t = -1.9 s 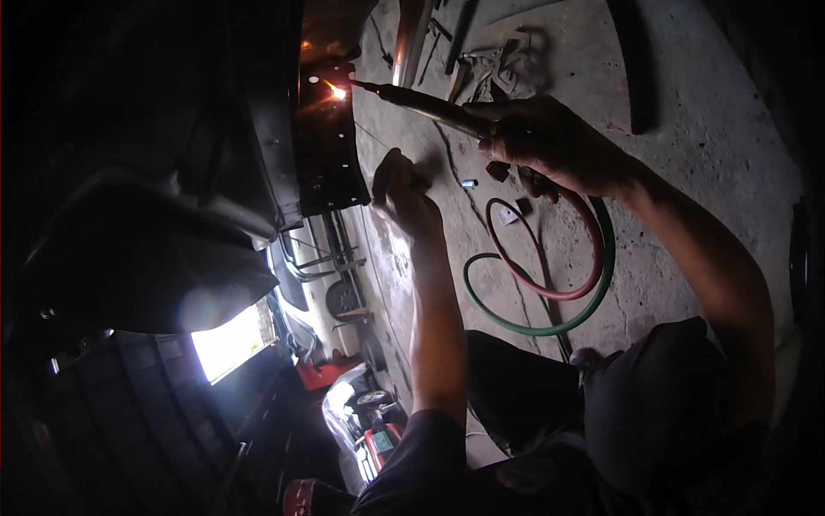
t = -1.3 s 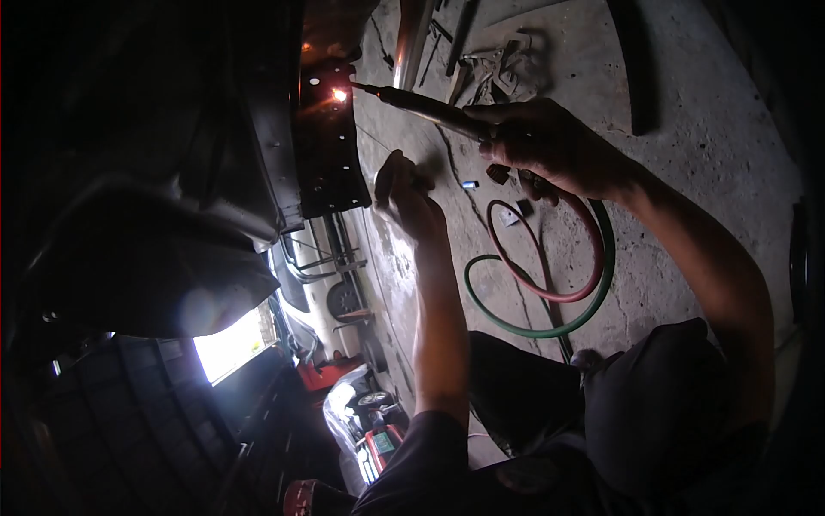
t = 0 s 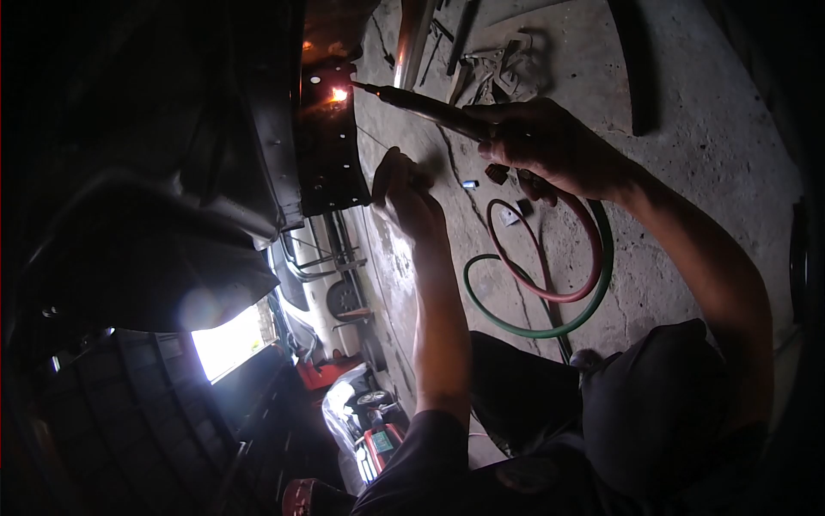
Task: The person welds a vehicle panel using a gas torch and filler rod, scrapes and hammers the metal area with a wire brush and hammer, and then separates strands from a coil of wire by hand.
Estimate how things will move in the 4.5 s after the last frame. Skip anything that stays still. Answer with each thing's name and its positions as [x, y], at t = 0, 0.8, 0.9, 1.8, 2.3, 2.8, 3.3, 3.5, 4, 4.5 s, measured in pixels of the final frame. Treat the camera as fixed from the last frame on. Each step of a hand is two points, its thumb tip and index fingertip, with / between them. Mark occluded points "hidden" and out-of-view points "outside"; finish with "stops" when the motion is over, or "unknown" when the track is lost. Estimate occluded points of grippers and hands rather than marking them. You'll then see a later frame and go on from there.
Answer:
left hand: [401, 160]/[398, 152] [400, 159]/[401, 156] [400, 159]/[402, 157] [395, 151]/[402, 168] [392, 148]/[401, 164] [391, 147]/[400, 162] [390, 149]/[403, 162] [395, 150]/[400, 151] [392, 151]/[401, 163] [391, 149]/[398, 162]

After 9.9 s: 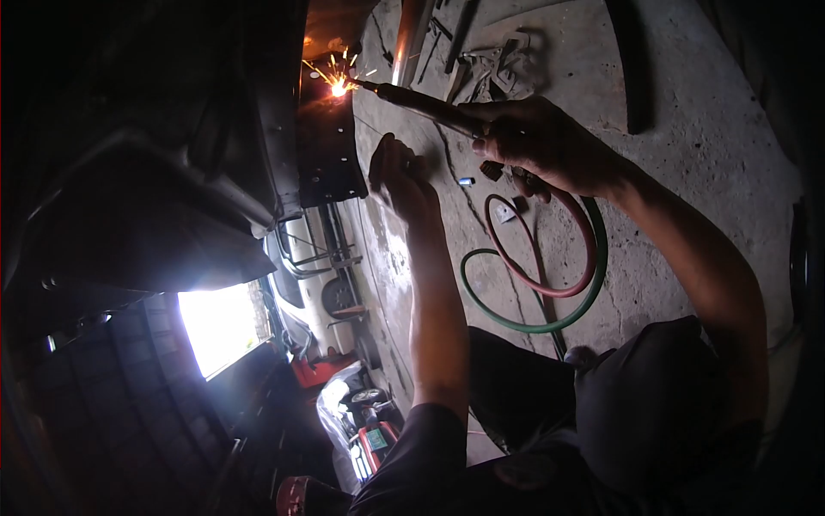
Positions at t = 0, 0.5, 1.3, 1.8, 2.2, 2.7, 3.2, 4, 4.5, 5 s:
left hand: [387, 140]/[398, 155] [389, 137]/[400, 146] [386, 135]/[395, 141] [386, 136]/[389, 131] [384, 134]/[390, 135] [382, 132]/[389, 127] [382, 130]/[392, 135] stops

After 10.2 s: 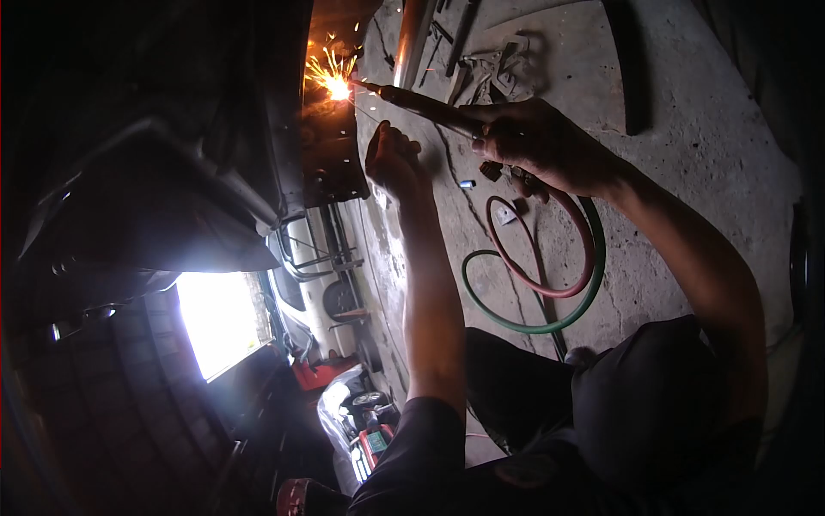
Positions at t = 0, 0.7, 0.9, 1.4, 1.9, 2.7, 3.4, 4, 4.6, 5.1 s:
left hand: [385, 127]/[390, 136] [381, 124]/[389, 121] [381, 124]/[389, 121] [380, 123]/[387, 119] stops
right hand: [484, 152]/[464, 116] [482, 153]/[464, 117] [480, 151]/[462, 114] [476, 151]/[458, 116] [476, 148]/[458, 119] [474, 147]/[459, 119] [482, 145]/[457, 120] [488, 147]/[459, 133] [472, 148]/[455, 115] [488, 149]/[457, 131]

